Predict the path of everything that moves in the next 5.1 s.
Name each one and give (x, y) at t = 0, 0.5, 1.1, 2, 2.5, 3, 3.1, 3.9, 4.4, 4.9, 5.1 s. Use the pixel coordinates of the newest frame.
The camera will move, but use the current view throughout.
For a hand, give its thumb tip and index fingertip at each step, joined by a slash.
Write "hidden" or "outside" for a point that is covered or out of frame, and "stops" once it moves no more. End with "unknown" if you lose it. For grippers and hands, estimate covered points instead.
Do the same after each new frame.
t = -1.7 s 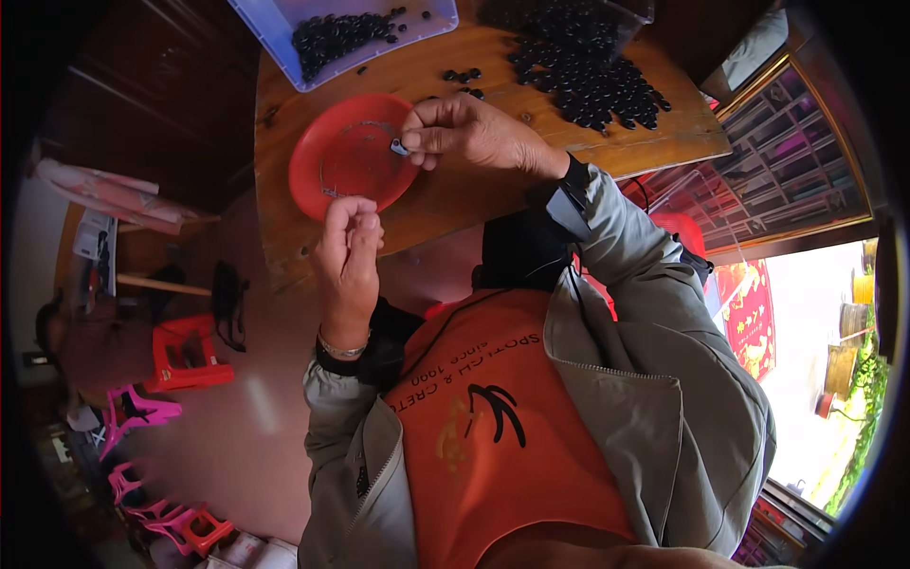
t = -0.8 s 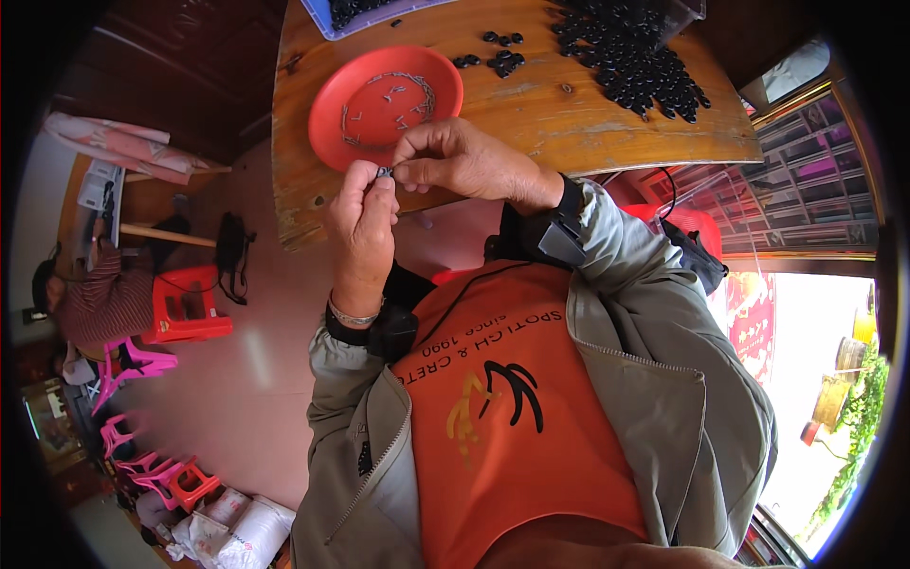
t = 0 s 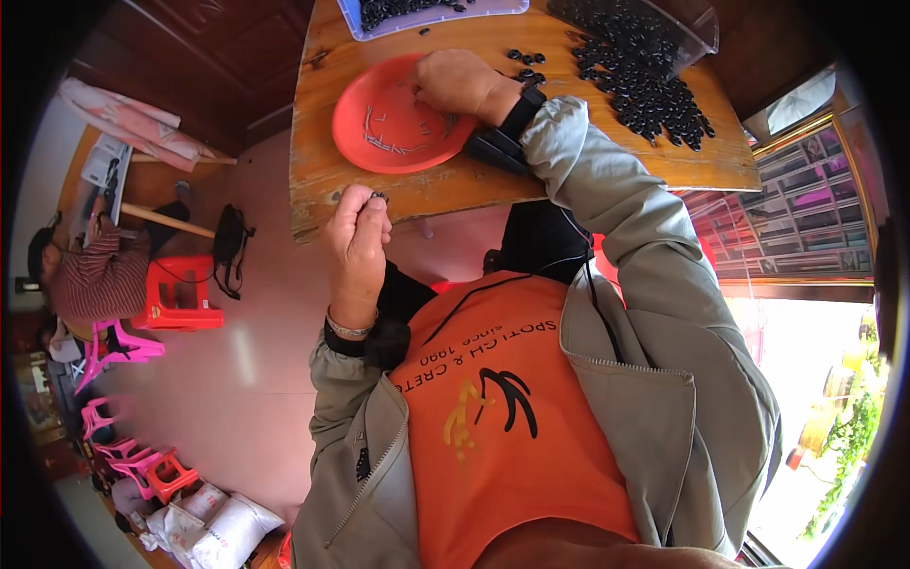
small black plastic clip piece: (378, 196) (382, 192) (384, 193) (397, 187) (391, 191) (393, 192) (391, 194) (383, 188) (389, 191) (394, 193) (398, 195)
left hand: (376, 200)/(381, 213) (380, 196)/(384, 208) (382, 197)/(385, 209) (394, 190)/(396, 204) (389, 194)/(394, 207) (390, 196)/(393, 208) (389, 197)/(392, 209) (378, 190)/(388, 201) (384, 195)/(388, 204) (392, 198)/(390, 207) (396, 198)/(391, 206)
right hand: (422, 94)/(424, 91) (430, 98)/(429, 89) (425, 126)/(424, 122) (426, 104)/(419, 97) (422, 122)/(425, 117) (426, 120)/(427, 115) (424, 119)/(425, 115) (391, 155)/(384, 163) (407, 171)/(402, 181) (408, 179)/(404, 187) (410, 185)/(414, 187)

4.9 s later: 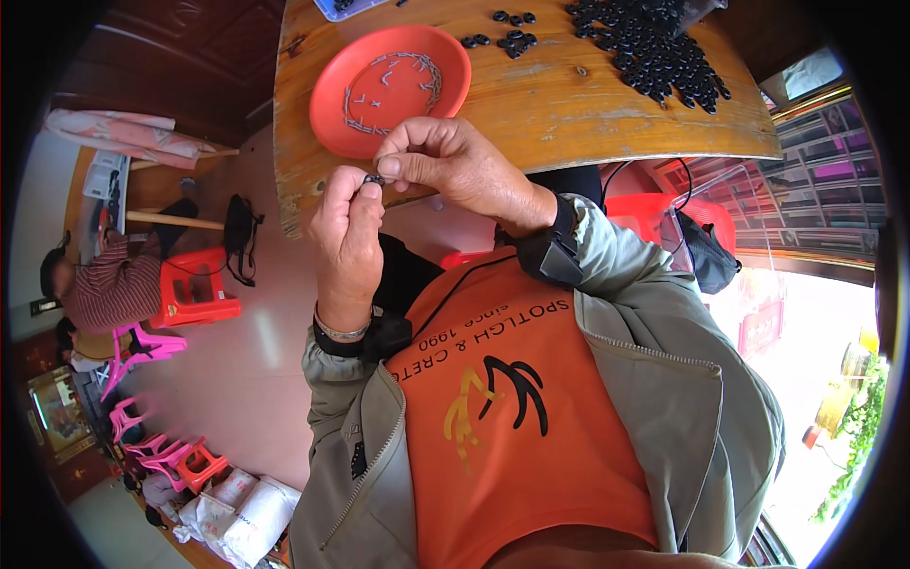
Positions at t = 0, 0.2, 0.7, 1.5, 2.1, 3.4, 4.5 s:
small black plastic clip piece: (374, 179) (378, 181) (382, 185) (387, 189) (371, 188) (365, 187) (344, 199)
small black plastic clip cap: (481, 38) (481, 38) (481, 38) (481, 38) (481, 38) (394, 134) (373, 168)
tiny metal spring: (378, 175) hidden hidden hidden (376, 179) (369, 177) (346, 190)
left hand: (371, 186)/(372, 194) (377, 185)/(374, 193) (385, 188)/(383, 201) (386, 191)/(385, 205) (366, 192)/(374, 201) (356, 187)/(369, 197) (337, 199)/(350, 207)
right hand: (383, 164)/(382, 173) (388, 170)/(394, 171) (391, 179)/(399, 178) (400, 182)/(401, 185) (466, 102)/(463, 79) (410, 140)/(385, 118) (385, 161)/(370, 161)

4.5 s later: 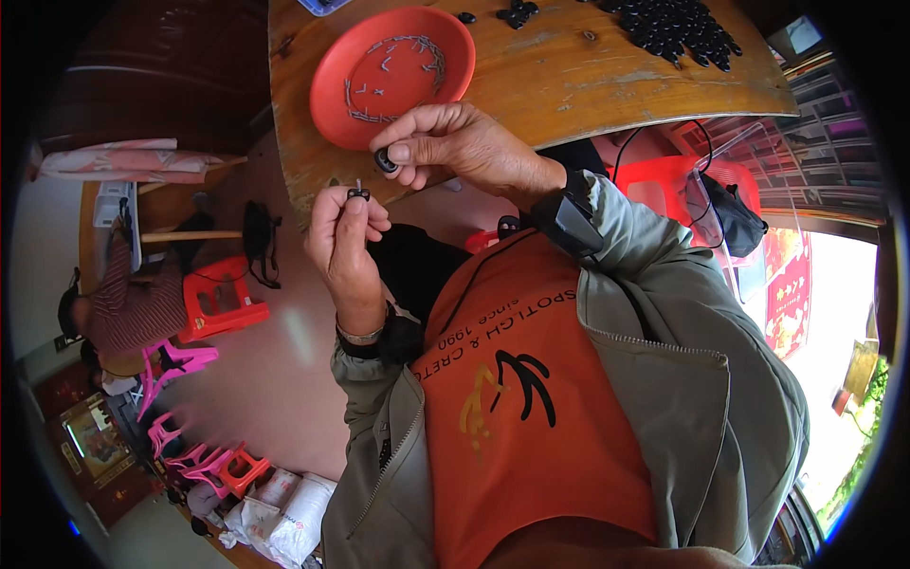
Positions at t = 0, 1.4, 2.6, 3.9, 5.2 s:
small black plastic clip piece: (358, 195) (385, 189) (392, 184) (476, 1) hidden
small black plastic clip cap: (385, 159) (387, 181) (392, 177) (474, 3) hidden
left hand: (351, 196)/(366, 202) (384, 193)/(389, 204) (391, 194)/(386, 178) (371, 188)/(379, 184) (368, 208)/(373, 212)
right hand: (397, 150)/(381, 153) (404, 178)/(386, 176) (412, 199)/(386, 175) (492, 16)/outside outside

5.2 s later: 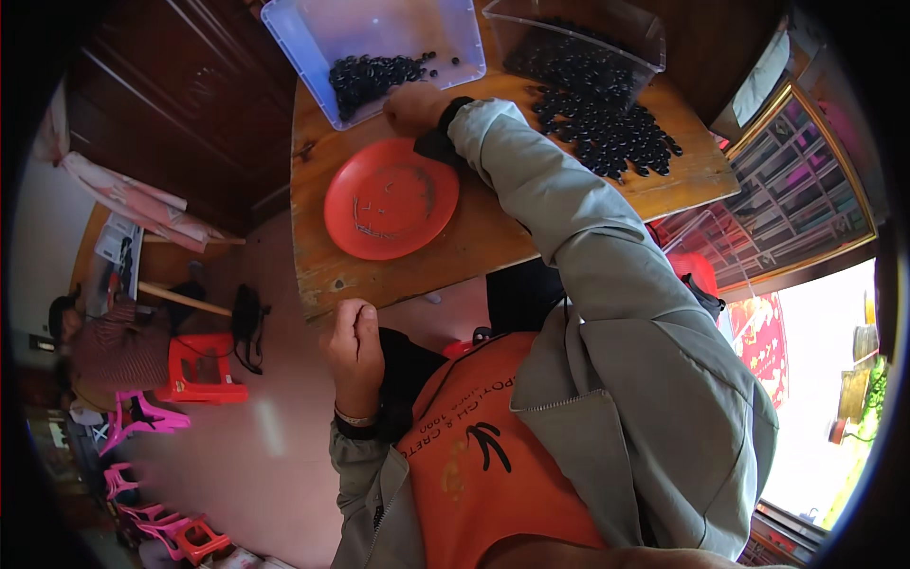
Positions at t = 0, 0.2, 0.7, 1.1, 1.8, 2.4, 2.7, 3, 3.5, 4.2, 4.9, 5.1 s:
small black plastic clip piece: hidden hidden (383, 195) (381, 268) (377, 280) (384, 283) (384, 283) (388, 287) (374, 293) (359, 305) (364, 297) (370, 289)
left hand: (365, 308)/(368, 312) (363, 310)/(366, 313) (371, 279)/(378, 281) (380, 271)/(391, 278) (370, 281)/(383, 292) (380, 285)/(391, 295) (382, 285)/(393, 289) (390, 289)/(396, 295) (376, 294)/(384, 298) (360, 308)/(367, 312) (365, 299)/(372, 303) (372, 291)/(378, 295)
right hand: (396, 123)/(392, 117) (400, 117)/(404, 112) (390, 188)/(385, 191) (389, 269)/(384, 264) (395, 284)/(387, 279) (395, 284)/(394, 281) (393, 284)/(391, 279) (396, 287)/(391, 284) (390, 291)/(384, 288) (367, 204)/(368, 195) (376, 173)/(368, 171) (393, 188)/(386, 189)

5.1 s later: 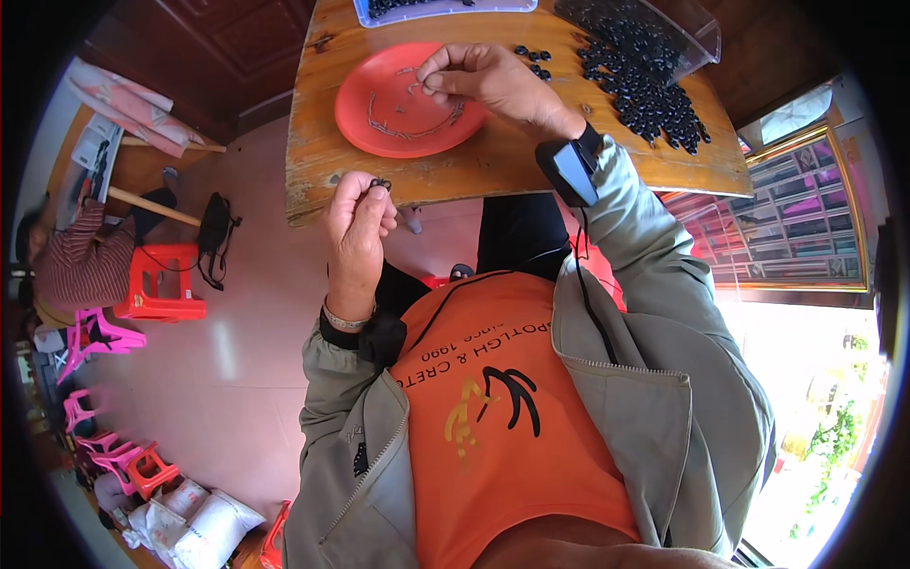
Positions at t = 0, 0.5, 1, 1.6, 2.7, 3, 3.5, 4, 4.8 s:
small black plastic clip piece: (380, 185) (396, 187) (398, 191) (400, 192) (391, 193) (392, 192) (407, 181) (409, 189) (402, 188)
small black plastic clip cap: hidden hidden hidden hidden hidden (512, 52) (455, 115) (449, 137) (415, 183)
tiny metal spring: (417, 84) (404, 179) (405, 187) hidden (396, 187) (399, 186) (414, 174) (416, 181) (408, 181)
left hand: (380, 189)/(386, 195) (393, 193)/(394, 199) (397, 196)/(394, 203) (401, 197)/(400, 203) (389, 196)/(391, 205) (390, 196)/(391, 204) (405, 185)/(407, 191) stops
right hand: (430, 83)/(420, 84) (417, 164)/(408, 172) (413, 174)/(406, 179) (407, 186)/(407, 190) (519, 73)/(518, 71) (517, 50)/(508, 49) (473, 103)/(448, 101) (466, 132)/(439, 123) (429, 180)/(410, 169)

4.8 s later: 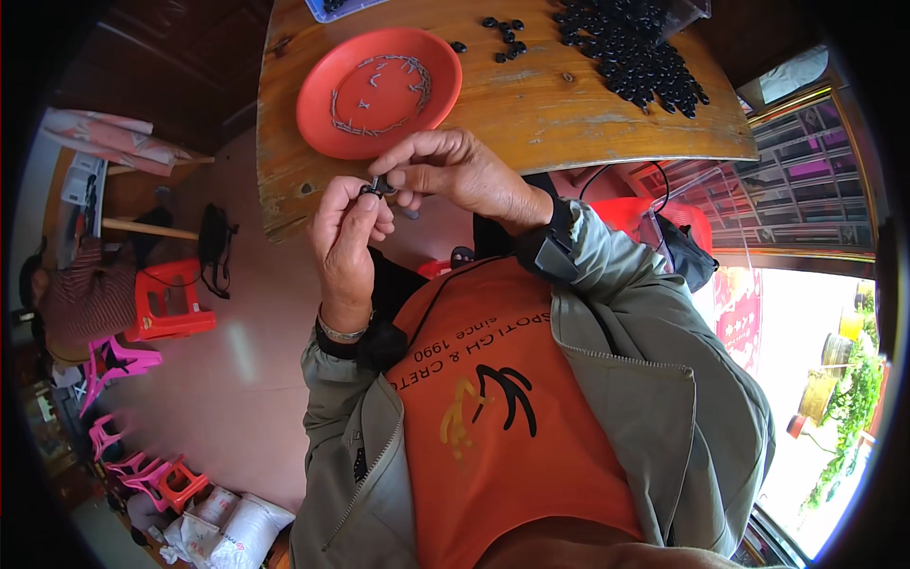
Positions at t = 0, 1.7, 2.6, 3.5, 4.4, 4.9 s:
right hand: (398, 178)/(376, 170) (400, 168)/(387, 162) (392, 185)/(383, 181) (393, 187)/(385, 184) (398, 209)/(390, 182) (393, 205)/(378, 178)

